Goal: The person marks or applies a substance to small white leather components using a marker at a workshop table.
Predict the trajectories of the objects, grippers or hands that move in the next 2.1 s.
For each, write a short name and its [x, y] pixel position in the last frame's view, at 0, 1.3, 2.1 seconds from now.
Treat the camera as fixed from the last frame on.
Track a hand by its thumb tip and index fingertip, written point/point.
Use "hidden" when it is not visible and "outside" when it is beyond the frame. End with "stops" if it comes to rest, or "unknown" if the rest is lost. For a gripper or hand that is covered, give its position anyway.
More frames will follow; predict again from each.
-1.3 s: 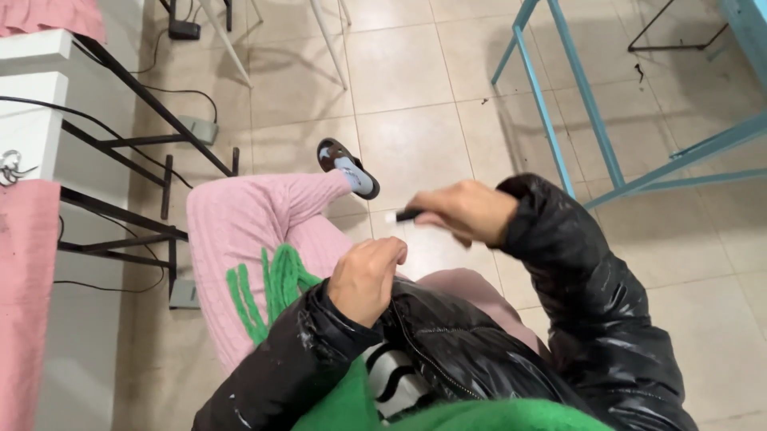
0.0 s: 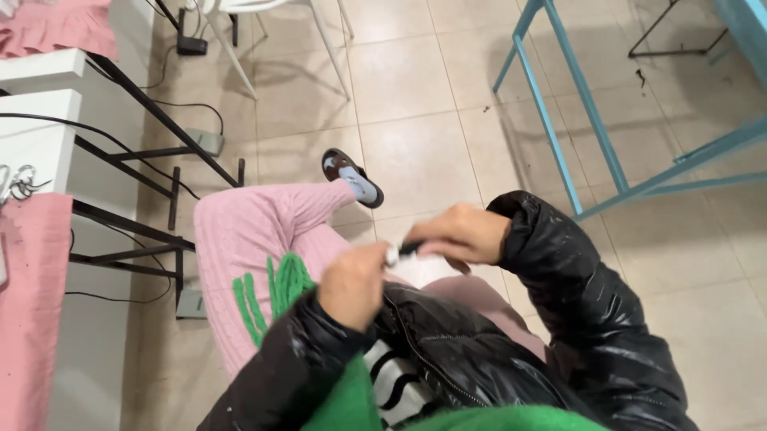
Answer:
black marker with white tip: [409, 249] [406, 273] [397, 262]
left hand: [388, 262]/[384, 256] [369, 256]/[380, 252] [373, 262]/[382, 258]
right hand: [420, 254]/[404, 250] [420, 274]/[407, 273] [410, 266]/[392, 264]

